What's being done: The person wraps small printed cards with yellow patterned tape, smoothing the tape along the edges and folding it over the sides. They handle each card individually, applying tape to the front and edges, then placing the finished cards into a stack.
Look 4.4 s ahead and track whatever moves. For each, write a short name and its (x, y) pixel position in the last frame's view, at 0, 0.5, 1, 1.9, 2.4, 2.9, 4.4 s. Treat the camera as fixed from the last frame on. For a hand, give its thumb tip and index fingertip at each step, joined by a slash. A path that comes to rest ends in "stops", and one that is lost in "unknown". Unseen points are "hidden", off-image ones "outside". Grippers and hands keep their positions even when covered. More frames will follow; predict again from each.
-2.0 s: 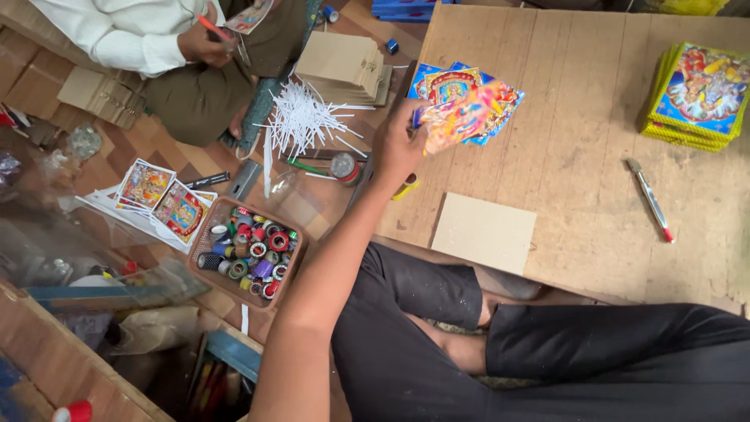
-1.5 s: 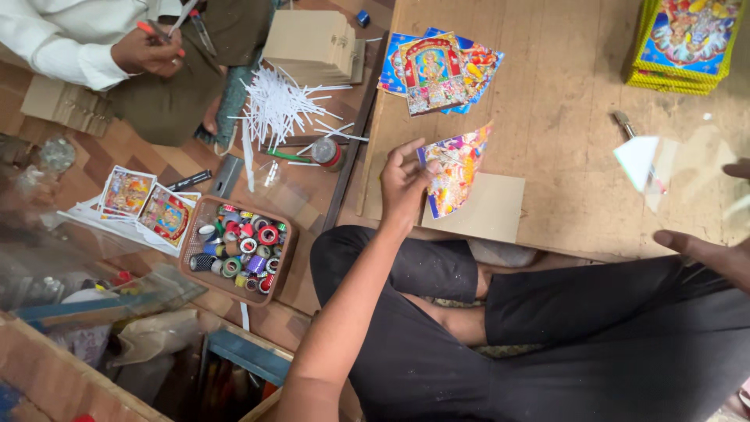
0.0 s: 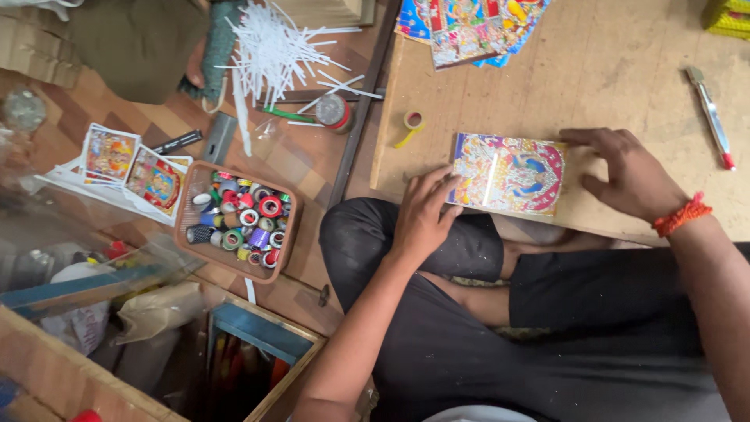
colorful printed deity card: (507, 175) (508, 188) stops
clear glass sheet: (507, 175) (508, 187) stops
right hand: (579, 184)/(561, 137) (572, 201)/(567, 188) (573, 211)/(567, 200) (582, 185)/(578, 183) (573, 192)/(574, 188) (578, 204)/(573, 195) (570, 218)/(560, 201)

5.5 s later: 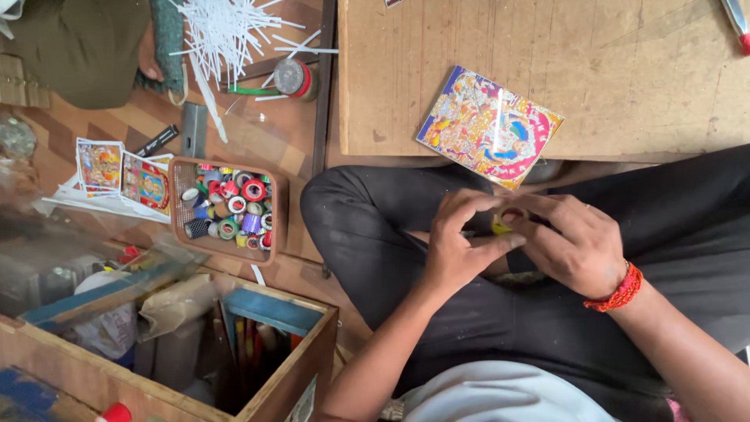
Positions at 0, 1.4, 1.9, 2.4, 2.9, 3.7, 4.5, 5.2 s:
yellow patterned tape roll: (509, 219) (525, 213) (521, 217) (524, 212) (522, 199) (518, 193) stops
left hand: (520, 236)/(501, 201) (418, 139)/(407, 146) stops
right hand: (523, 233)/(511, 216) (523, 227)/(526, 204) (525, 232)/(514, 204) (526, 226)/(521, 199) (523, 205)/(522, 187) (514, 185)/(505, 148) stops

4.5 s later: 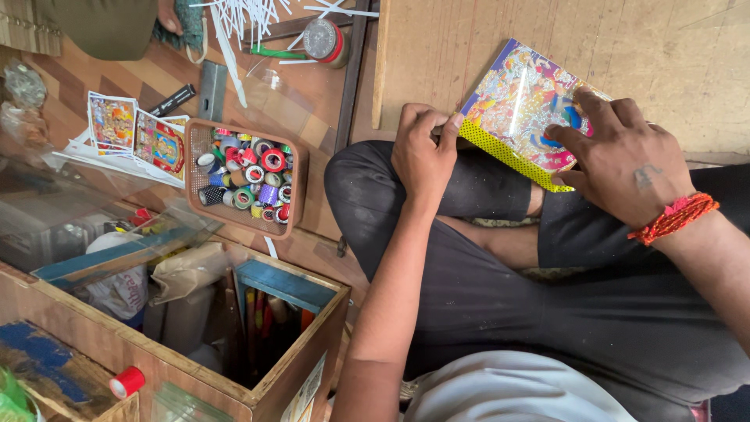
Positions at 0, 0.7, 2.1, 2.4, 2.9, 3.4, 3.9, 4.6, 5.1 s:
colorful printed deity card: (527, 109) (529, 109) (525, 107) (526, 122) (536, 127) (539, 127) (540, 123) stops
yellow patterned tape roll: (562, 183) (564, 182) (567, 183) (576, 186) (583, 190) (583, 189) (581, 189) (582, 190) hidden
left hand: (462, 115)/(446, 125) (461, 116)/(447, 124) (463, 114)/(467, 97) (465, 141)/(467, 122) (483, 159)/(483, 134) (489, 166)/(485, 135) stops
right hand: (563, 179)/(553, 135) (561, 178)/(553, 134) (575, 165)/(552, 129) (587, 166)/(556, 136) (587, 167)/(561, 136) (594, 163)/(586, 122) (602, 153)/(598, 117) (577, 168)/(579, 133) (567, 193)/(564, 133)

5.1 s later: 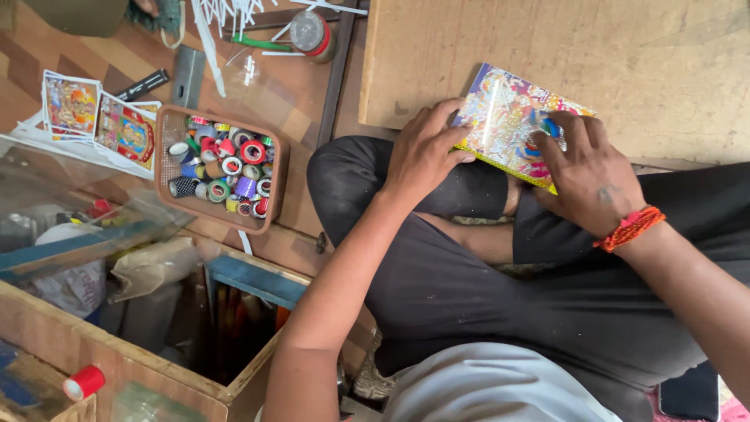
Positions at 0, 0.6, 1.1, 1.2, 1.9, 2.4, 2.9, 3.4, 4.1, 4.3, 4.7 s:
colorful printed deity card: (516, 122) (501, 106) (532, 106) (534, 107) (537, 107) (543, 113) (516, 104) (525, 117) (520, 153) (524, 167) (569, 196)
yellow patterned tape roll: hidden hidden hidden hidden hidden hidden hidden hidden (576, 183) (603, 101) (586, 140)
left hand: (469, 160)/(467, 132) (455, 147)/(463, 135) (447, 140)/(456, 122) (448, 141)/(458, 120) (446, 132)/(452, 116) (456, 127)/(463, 85) (462, 122)/(474, 77) (462, 117)/(472, 64) (514, 126)/(496, 114) (505, 121)/(484, 113) (595, 131)/(576, 140)
right hand: (538, 192)/(537, 135) (489, 166)/(491, 119) (468, 160)/(483, 110) (466, 158)/(484, 110) (460, 151)/(484, 113) (453, 143)/(481, 112) (505, 174)/(483, 114) (490, 220)/(479, 161) (506, 169)/(505, 154) (535, 179)/(549, 173) (587, 221)/(603, 203)

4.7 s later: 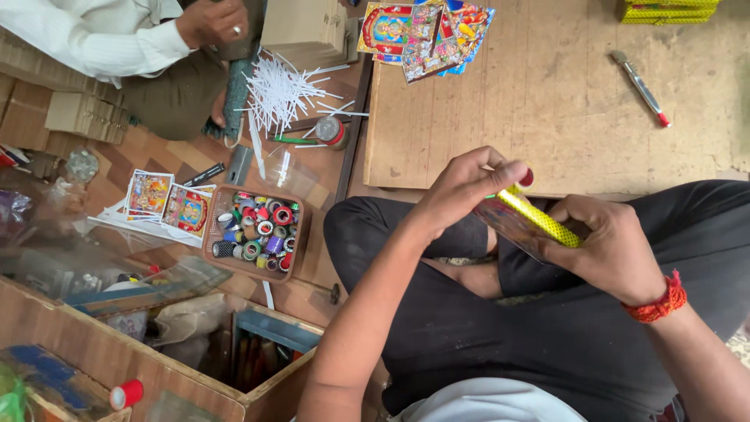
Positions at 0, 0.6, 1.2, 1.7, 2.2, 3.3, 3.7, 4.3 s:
colorful printed deity card: (521, 223) (525, 251) (548, 271) (555, 277) (549, 286) (565, 318) (532, 283) (573, 226)
yellow patterned tape roll: (518, 178) (479, 192) (500, 227) (494, 240) (489, 244) (453, 244) (423, 228) (545, 139)
left hand: (517, 169)/(515, 181) (484, 213)/(491, 169) (539, 280)/(511, 205) (546, 288)/(492, 211) (535, 287)/(487, 217) (515, 300)/(454, 208) (488, 275)/(427, 197) (580, 198)/(545, 98)
right hand: (544, 245)/(552, 229) (548, 272)/(564, 265) (578, 297)/(584, 273) (548, 280)/(555, 249) (587, 302)/(577, 269) (661, 337)/(688, 337) (617, 290)/(674, 316) (560, 237)/(568, 218)

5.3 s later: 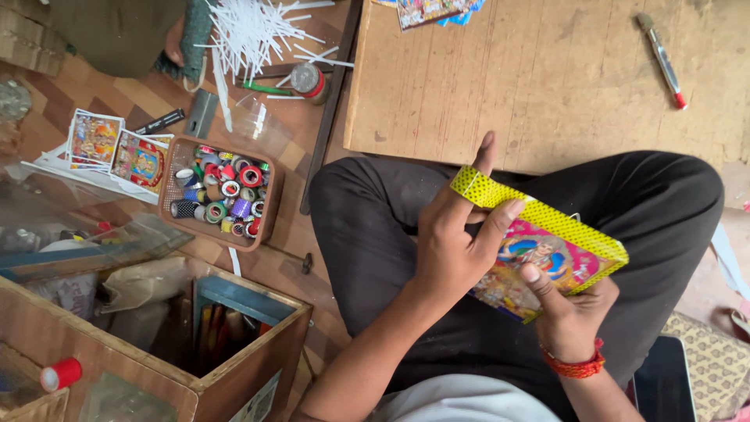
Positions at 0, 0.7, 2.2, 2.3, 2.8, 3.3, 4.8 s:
colorful printed deity card: (541, 260) (524, 278) (500, 306) (491, 293) (514, 131) (499, 122) (516, 120)
yellow patterned tape roll: (470, 184) (450, 203) (455, 222) (447, 214) (425, 78) (423, 84) (420, 116)
left hand: (516, 200)/(491, 139) (493, 221)/(467, 165) (489, 241)/(467, 191) (487, 232)/(459, 179) (490, 94)/(423, 42) (478, 89)/(420, 49) (492, 119)/(406, 85)
right hand: (527, 266)/(546, 242) (513, 284)/(527, 263) (514, 265)/(506, 230) (524, 293)/(511, 224) (525, 132)/(581, 75) (516, 128)/(488, 94) (623, 102)/(646, 41)

